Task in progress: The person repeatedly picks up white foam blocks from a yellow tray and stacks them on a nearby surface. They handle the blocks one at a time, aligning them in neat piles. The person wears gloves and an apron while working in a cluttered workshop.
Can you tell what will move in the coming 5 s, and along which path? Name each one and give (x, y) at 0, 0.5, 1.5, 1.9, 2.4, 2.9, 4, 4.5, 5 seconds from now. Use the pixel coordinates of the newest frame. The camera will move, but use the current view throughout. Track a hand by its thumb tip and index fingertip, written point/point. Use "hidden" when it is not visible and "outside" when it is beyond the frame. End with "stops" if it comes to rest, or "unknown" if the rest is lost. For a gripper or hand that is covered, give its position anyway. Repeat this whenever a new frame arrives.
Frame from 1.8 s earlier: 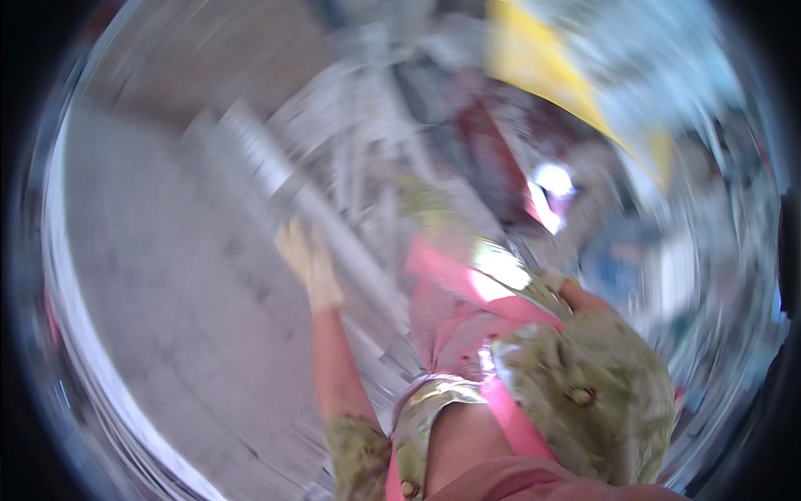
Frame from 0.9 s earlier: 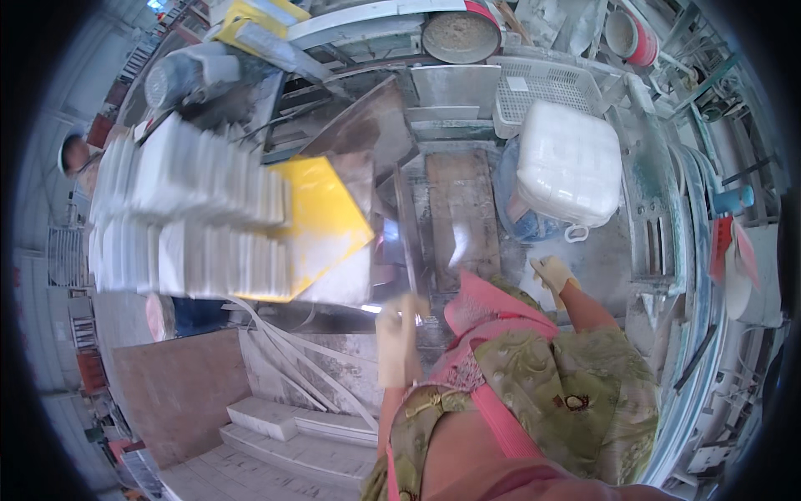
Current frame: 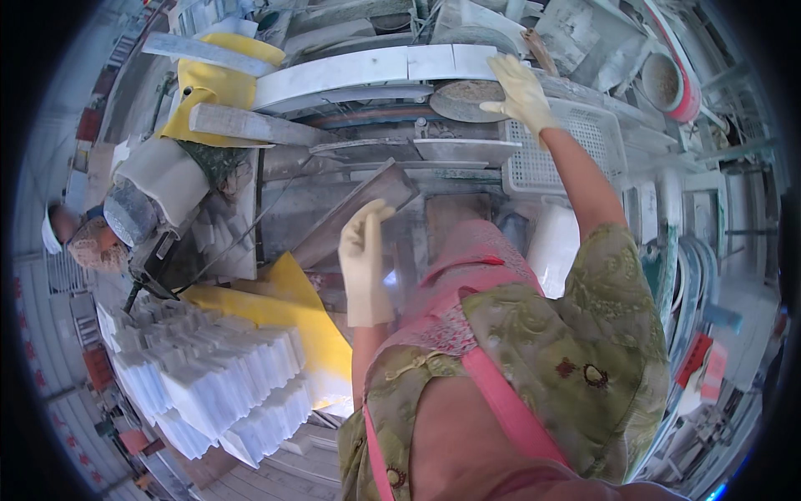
stack of white square tiles: (473, 61) (446, 63) (418, 51) (389, 62) (380, 49) (387, 72) (336, 337) (333, 384) (338, 368)
white square tile: (537, 122) (537, 122) (537, 122) (537, 122) (537, 124) (567, 129) (331, 277) (329, 360) hidden
left hand: (370, 214)/(376, 207) (387, 143)/(390, 140) (402, 58)/(385, 58) (386, 52)/(364, 63) (410, 38)/(358, 42) (389, 59)/(359, 68) (327, 338)/(327, 332) (328, 371)/(341, 372) (326, 355)/(338, 366)
right hand: (487, 105)/(489, 63) (465, 83)/(447, 37) (419, 87)/(402, 29) (566, 114)/(572, 118) (528, 134)/(546, 125) (576, 125)/(559, 131) (331, 273)/(307, 252) (341, 353)/(316, 334) (371, 356)/(370, 352)

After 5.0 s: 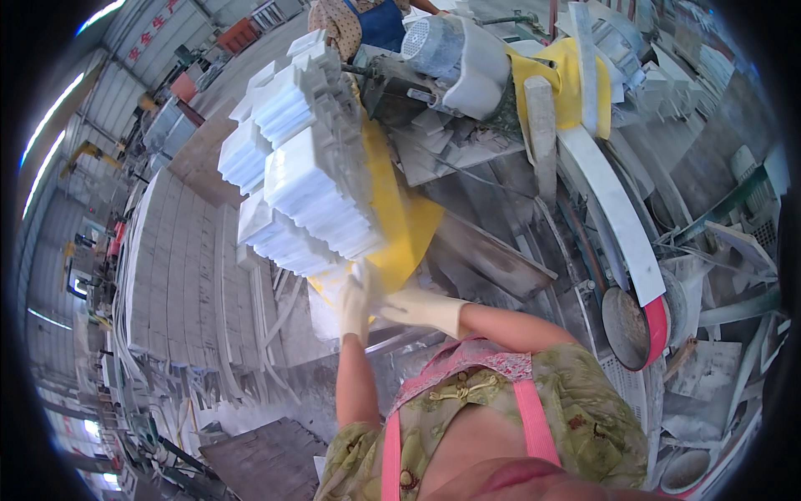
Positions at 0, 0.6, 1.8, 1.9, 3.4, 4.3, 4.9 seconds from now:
stack of white square tiles: (358, 283) (355, 284) (348, 289) (349, 289) (300, 312) (351, 294) (338, 308)
small bunch of white square tiles: hidden (643, 285) (631, 255) (631, 254) (400, 262) (390, 263) (380, 267)
left hand: (368, 270)/(357, 281) (350, 271)/(345, 275) (340, 272)/(337, 286) (341, 272)/(339, 285) (286, 317)/(292, 314) (349, 290)/(352, 297) (373, 279)/(381, 276)
right hand: (385, 311)/(384, 308) (635, 317)/(657, 283) (622, 271)/(635, 236) (622, 271)/(634, 237) (399, 261)/(407, 256) (387, 267)/(397, 258) (378, 271)/(378, 246)

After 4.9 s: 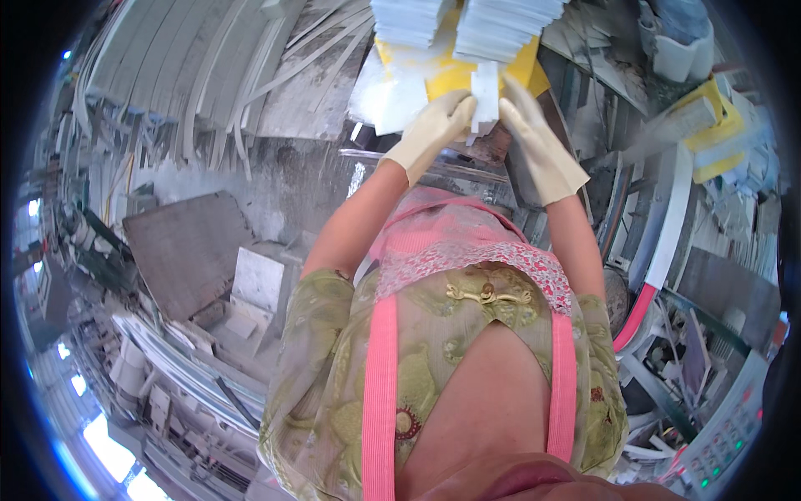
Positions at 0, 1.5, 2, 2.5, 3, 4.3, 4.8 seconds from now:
stack of white square tiles: (400, 103) (401, 97) (400, 111) (436, 85) (441, 87) (458, 87) (469, 86)
left hand: (477, 103)/(474, 103) (396, 118)/(396, 133) (379, 141)/(372, 113) (409, 108)/(419, 83) (428, 69)/(421, 69) (467, 86)/(448, 94) (482, 102)/(441, 71)
right hand: (487, 99)/(492, 72) (479, 80)/(481, 68) (475, 78)/(477, 67) (476, 82)/(478, 68) (466, 82)/(468, 64) (466, 83)/(465, 59) (514, 110)/(500, 85)

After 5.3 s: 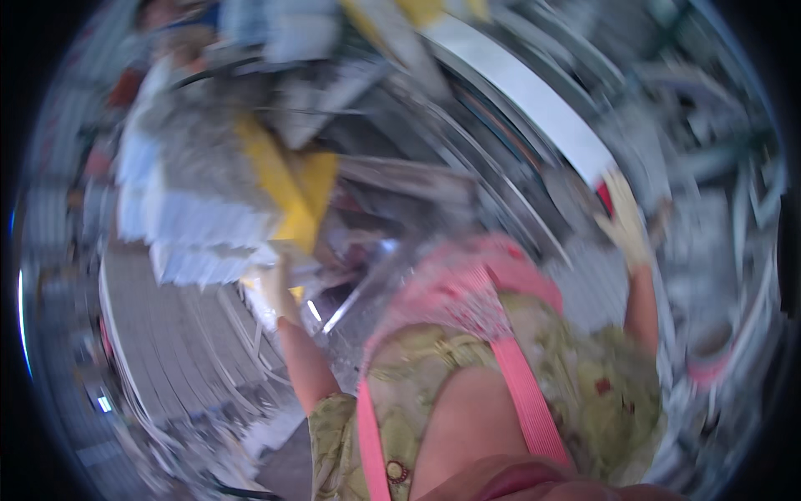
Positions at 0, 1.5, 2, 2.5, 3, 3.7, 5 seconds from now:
stack of white square tiles: (285, 266) (285, 274) (264, 281) (267, 279) (268, 277) (272, 279) (274, 280)
small bunch of white square tiles: (593, 163) (565, 124) (427, 147) (274, 255) hidden hidden hidden
small bunch of white square tiles: hidden hidden hidden hidden (528, 122) (548, 119) (476, 64)
left hand: (280, 253)/(266, 258) (289, 263)/(272, 275) (270, 275)/(260, 271) (266, 269)/(269, 287) (276, 262)/(263, 262) (262, 269)/(259, 280) (273, 265)/(255, 270)
right hand: (599, 208)/(606, 169) (566, 150)/(562, 113) (432, 142)/(435, 130) (269, 272)/(274, 260) (294, 299)/(274, 261) (557, 150)/(545, 105) (486, 75)/(485, 65)

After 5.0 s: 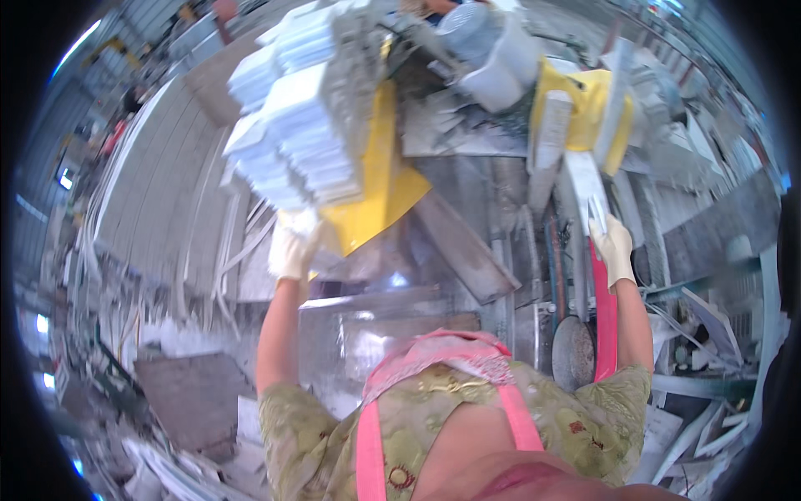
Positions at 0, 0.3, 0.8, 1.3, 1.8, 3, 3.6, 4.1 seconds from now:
stack of white square tiles: (310, 235) (322, 229) (320, 227) (327, 237) (318, 233) (325, 236) (323, 231) (326, 229)
small bunch of white square tiles: (595, 213) (418, 211) (346, 221) hidden hidden hidden hidden hidden
left hand: (322, 224)/(300, 214) (337, 222)/(305, 227) (343, 224)/(316, 228) (338, 223)/(298, 226) (338, 241)/(303, 212) (329, 253)/(301, 249) (349, 245)/(304, 206) (349, 238)/(315, 220)
right hand: (590, 222)/(593, 214) (421, 213)/(423, 206) (338, 230)/(351, 226) (346, 281)/(352, 257) (328, 283)/(329, 265) (331, 217)/(324, 206) (335, 229)/(323, 207) (363, 218)/(355, 204)

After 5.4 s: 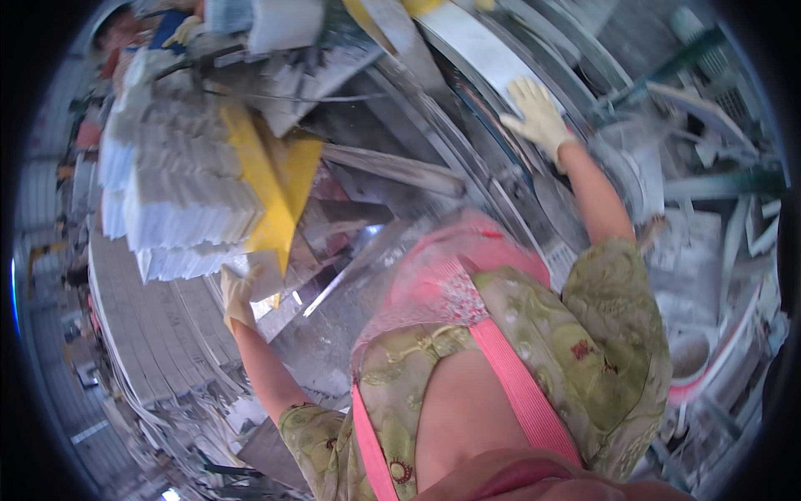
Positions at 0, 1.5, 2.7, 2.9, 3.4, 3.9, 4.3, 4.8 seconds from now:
stack of white square tiles: (254, 273) (256, 271) (257, 260) (261, 257) (256, 266) (252, 278) (258, 279) (251, 279)
small bunch of white square tiles: (523, 98) (498, 64) (259, 261) (250, 269) hidden hidden hidden hidden
left hand: (259, 268)/(225, 262) (262, 264)/(230, 270) (272, 257)/(243, 261) (273, 262)/(243, 262) (283, 267)/(233, 265) (253, 291)/(238, 299) (249, 299)/(250, 304) (254, 281)/(238, 312)
right hand: (511, 114)/(513, 84) (514, 94)/(498, 61) (274, 256)/(278, 233) (275, 263)/(270, 231) (286, 228)/(279, 219) (239, 242)/(241, 252) (246, 237)/(243, 249) (238, 258)/(235, 260)

